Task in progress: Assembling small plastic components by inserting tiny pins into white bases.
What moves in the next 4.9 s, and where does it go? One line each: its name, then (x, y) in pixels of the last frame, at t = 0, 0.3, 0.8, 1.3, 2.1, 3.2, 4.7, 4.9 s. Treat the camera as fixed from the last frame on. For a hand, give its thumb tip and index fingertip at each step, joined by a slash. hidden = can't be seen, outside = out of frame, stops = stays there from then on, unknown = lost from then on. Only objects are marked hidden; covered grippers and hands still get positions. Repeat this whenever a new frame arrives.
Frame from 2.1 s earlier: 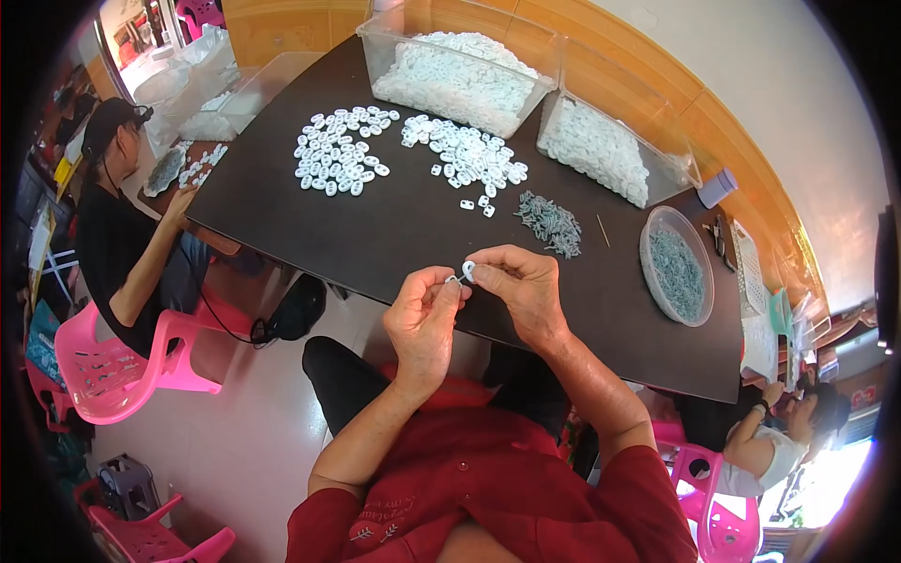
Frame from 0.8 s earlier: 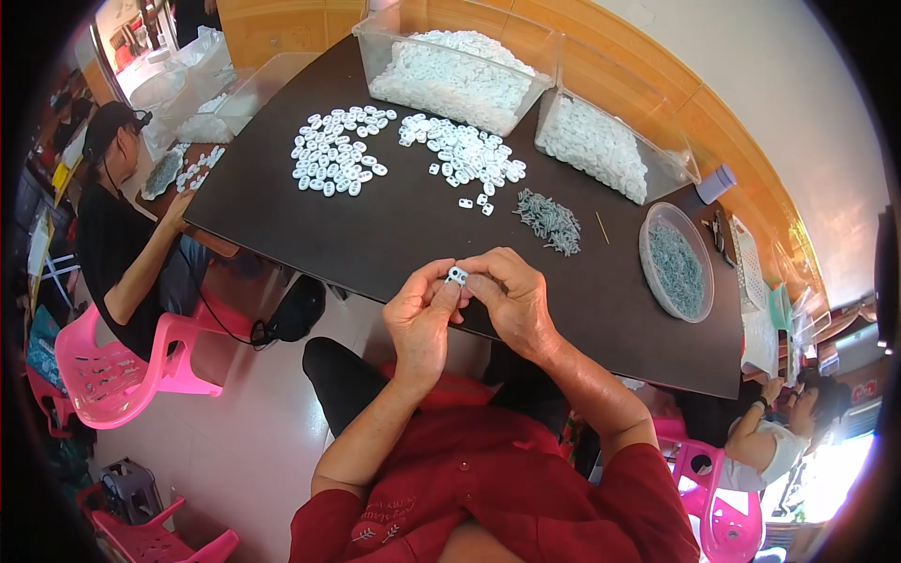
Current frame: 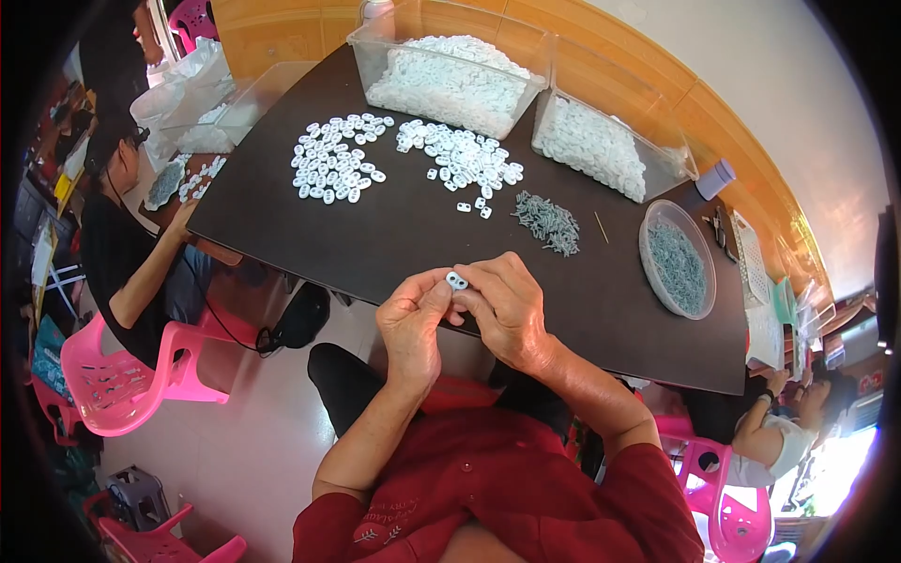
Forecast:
white oval plastic shell: (456, 281) (457, 280) (455, 287) (450, 292) (450, 298) (452, 305) (482, 282) (572, 169)
small white plastic base with grey pin: (458, 289) (459, 289) (458, 297) (454, 302) (451, 306) (451, 312) (482, 282) (572, 169)
left hand: (443, 282)/(453, 270) (445, 282)/(452, 269) (444, 289)/(449, 275) (439, 295)/(444, 283) (433, 302)/(441, 290) (434, 309)/(442, 295) (445, 295)/(451, 278) (442, 282)/(441, 265)
right hand: (466, 292)/(464, 268) (464, 295)/(463, 268) (461, 305)/(462, 275) (455, 307)/(457, 280) (449, 312)/(455, 283) (445, 315)/(456, 291) (492, 282)/(496, 268) (585, 176)/(586, 166)

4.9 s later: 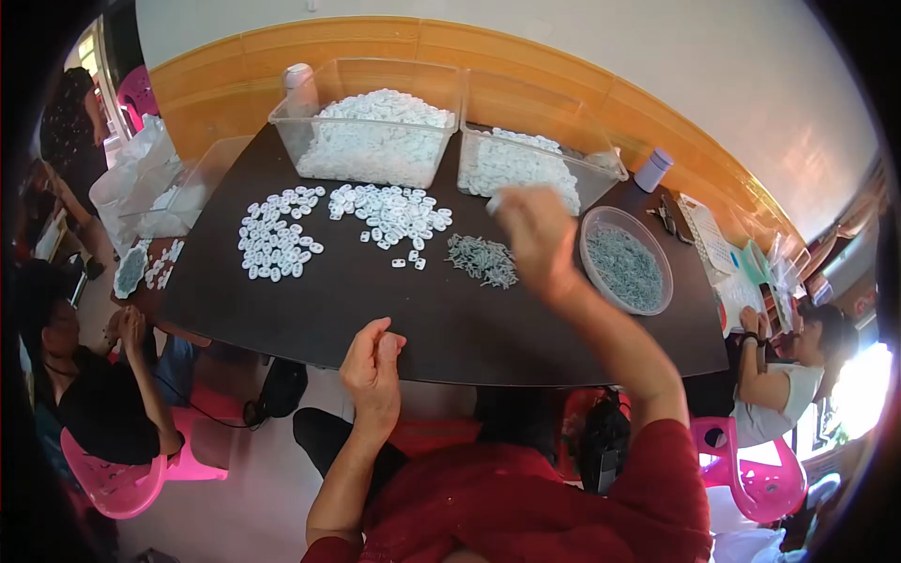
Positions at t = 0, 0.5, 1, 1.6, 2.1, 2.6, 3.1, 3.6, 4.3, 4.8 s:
small white two-hole plastic base: (420, 263) (420, 263) (417, 262) (400, 302) (402, 308) (402, 314) (402, 317) (403, 320) (404, 325) (402, 332)
left hand: (392, 334)/(389, 319) (397, 315)/(395, 305) (397, 305)/(394, 296) (396, 302)/(401, 299) (396, 306)/(401, 308) (398, 311)/(402, 311) (400, 314)/(403, 313) unknown
right hand: (508, 208)/(507, 198) (447, 240)/(442, 232) (423, 269)/(426, 263) (407, 307)/(407, 304) (480, 261)/(478, 255) (464, 250)/(460, 244) (463, 270)/(460, 266) (469, 274)/(463, 273) (425, 323)/(425, 308) (421, 332)/(421, 318)

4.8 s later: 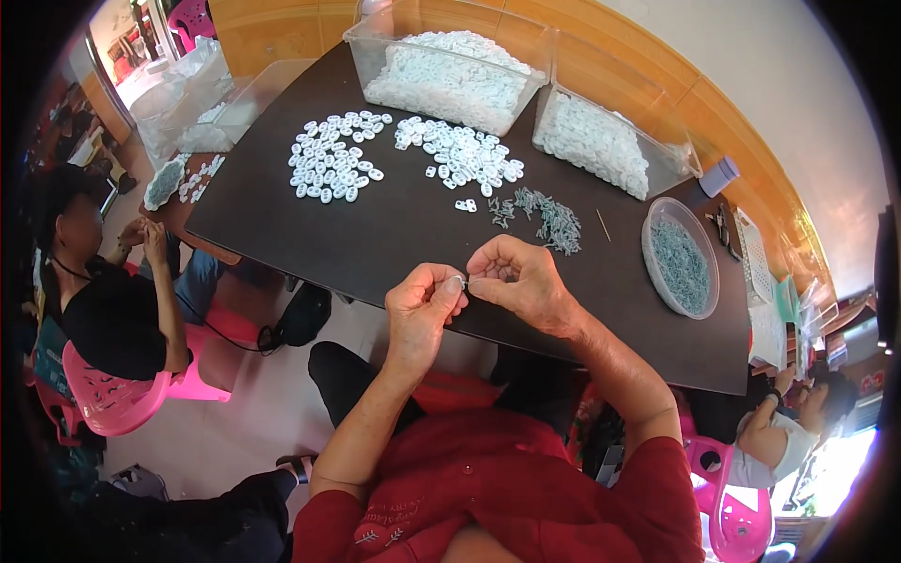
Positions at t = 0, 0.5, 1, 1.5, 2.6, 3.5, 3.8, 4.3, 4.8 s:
small white two-hole plastic base: (459, 280) (458, 281) (452, 281) (455, 286) (453, 264) (448, 266) (441, 261) (446, 266) (448, 269)
tiny grey pin: (466, 281) (465, 283) (458, 280) (458, 282) (458, 260) (455, 264) (450, 257) (453, 263) (455, 265)
white oval plastic shell: hidden hidden hidden hidden hidden (477, 199) (475, 240) (464, 254) (471, 265)
left hand: (458, 277)/(462, 279) (459, 280)/(464, 282) (451, 279)/(459, 275) (452, 285)/(458, 277) (448, 261)/(455, 255) (446, 264)/(453, 256) (438, 260)/(446, 254) (440, 261)/(451, 259) (442, 266)/(450, 262)
right hand: (473, 285)/(474, 270) (469, 284)/(471, 270) (463, 279)/(465, 265) (464, 282)/(465, 268) (474, 243)/(471, 235) (485, 197)/(491, 193) (476, 240)/(470, 228) (470, 256)/(466, 245) (477, 269)/(477, 259)

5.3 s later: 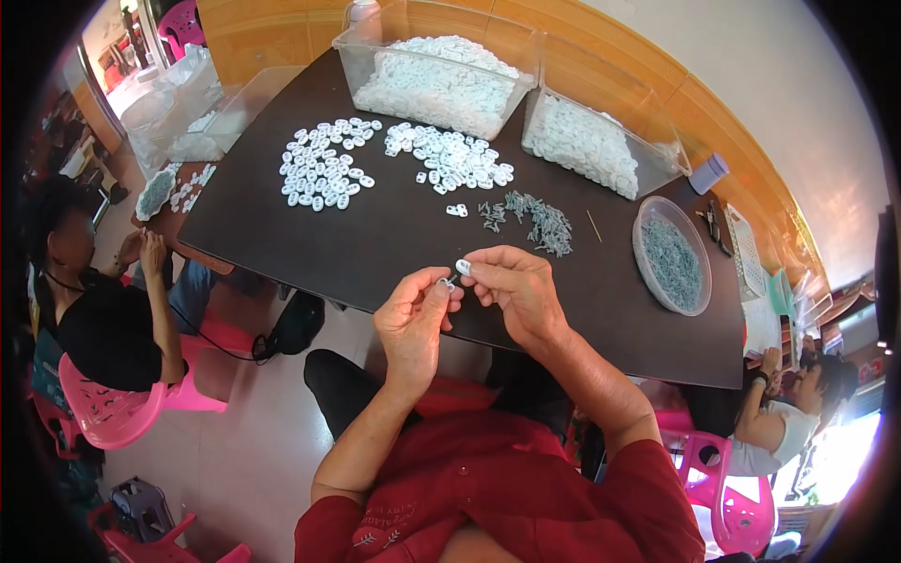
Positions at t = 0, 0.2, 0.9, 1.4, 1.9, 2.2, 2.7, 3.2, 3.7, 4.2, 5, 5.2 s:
small white two-hole plastic base: (446, 283) (449, 285) (442, 285) (443, 289) (440, 285) (444, 288) (451, 291) (450, 291) (447, 292) (449, 297) (449, 307) (446, 308)
white oval plastic shell: (463, 267) (460, 267) (452, 272) (453, 276) (446, 279) (446, 282) (449, 281) (448, 282) (447, 284) (448, 287) (446, 299) (445, 301)
left hand: (443, 284)/(445, 268) (447, 287)/(449, 275) (442, 288)/(443, 276) (443, 293)/(440, 273) (440, 291)/(435, 269) (439, 291)/(435, 269) (436, 288)/(441, 271) (434, 286)/(442, 273) (434, 285)/(442, 273) (440, 294)/(444, 268) (426, 306)/(438, 286) (426, 309)/(437, 292)
right hand: (476, 267)/(469, 260) (473, 267)/(466, 260) (461, 275)/(457, 264) (463, 279)/(457, 269) (459, 282)/(453, 274) (457, 297)/(455, 275) (460, 297)/(460, 275) (457, 295)/(457, 273) (453, 296)/(455, 273) (454, 303)/(455, 277) (447, 307)/(456, 285) (446, 307)/(454, 289)

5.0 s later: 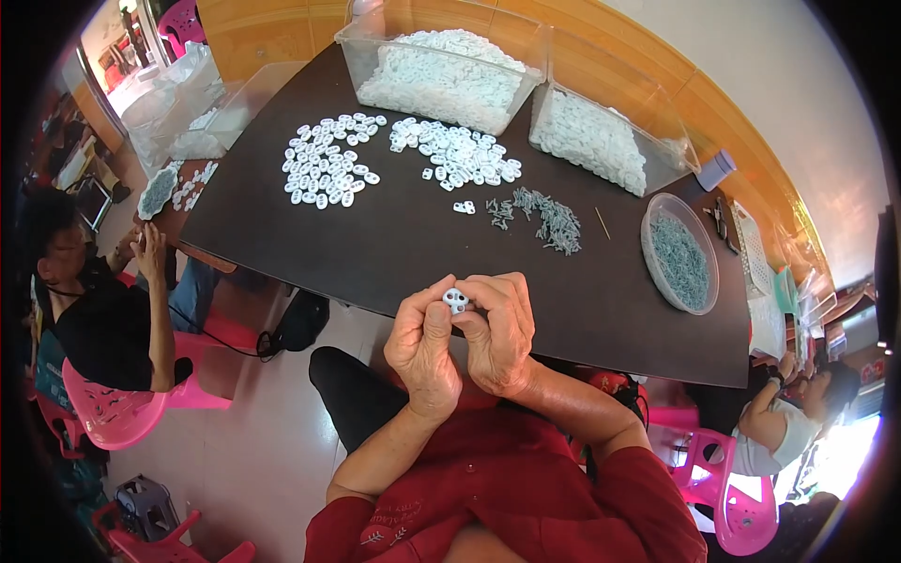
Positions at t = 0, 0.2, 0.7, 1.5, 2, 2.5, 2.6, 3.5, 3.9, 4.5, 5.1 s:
white oval plastic shell: (455, 298) (454, 301) (451, 303) (458, 296) (618, 113) (619, 106) hidden hidden hidden hidden hidden
small white two-hole plastic base: (459, 207) (459, 207) (459, 207) (459, 207) (459, 207) (457, 212) (458, 215) (473, 269) (483, 274) (483, 277) (490, 258)
left hand: (435, 306)/(446, 285) (434, 309)/(445, 291) (433, 310)/(444, 291) (447, 303)/(452, 285) (448, 213)/(452, 197) (452, 211)/(448, 206) (448, 215)/(443, 210) (472, 267)/(473, 261) (478, 273)/(480, 267) (476, 277)/(477, 269) (487, 260)/(489, 255)
right hand: (455, 306)/(465, 284) (455, 306)/(463, 289) (451, 308)/(459, 290) (462, 299)/(467, 286) (617, 115)/(619, 107) (618, 109)/(620, 99) (604, 121)/(606, 111) (504, 259)/(502, 255) (518, 226)/(512, 221) (504, 230)/(511, 231) (503, 259)/(501, 263)

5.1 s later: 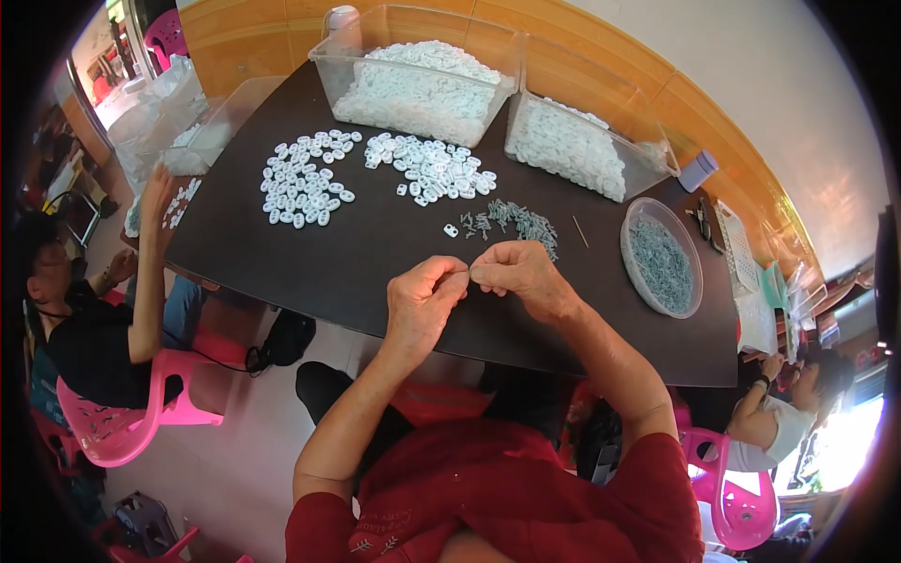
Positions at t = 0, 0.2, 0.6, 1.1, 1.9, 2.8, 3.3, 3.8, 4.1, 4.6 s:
small white two-hole plastic base: (463, 273) hidden hidden hidden (443, 293) (433, 304) stops
tiny grey pin: (469, 269) (468, 273) (469, 258) (460, 267) (447, 291) (443, 306) stops
left hand: (461, 275)/(463, 270) (464, 274)/(464, 277) (459, 258)/(463, 263) (454, 270)/(455, 273) (444, 299)/(442, 284) (437, 304)/(438, 299) stops
right hand: (476, 273)/(476, 277) (475, 276)/(475, 278) (480, 262)/(480, 249) (488, 249)/(486, 240) (457, 293)/(453, 288) (455, 307)/(451, 301) stops

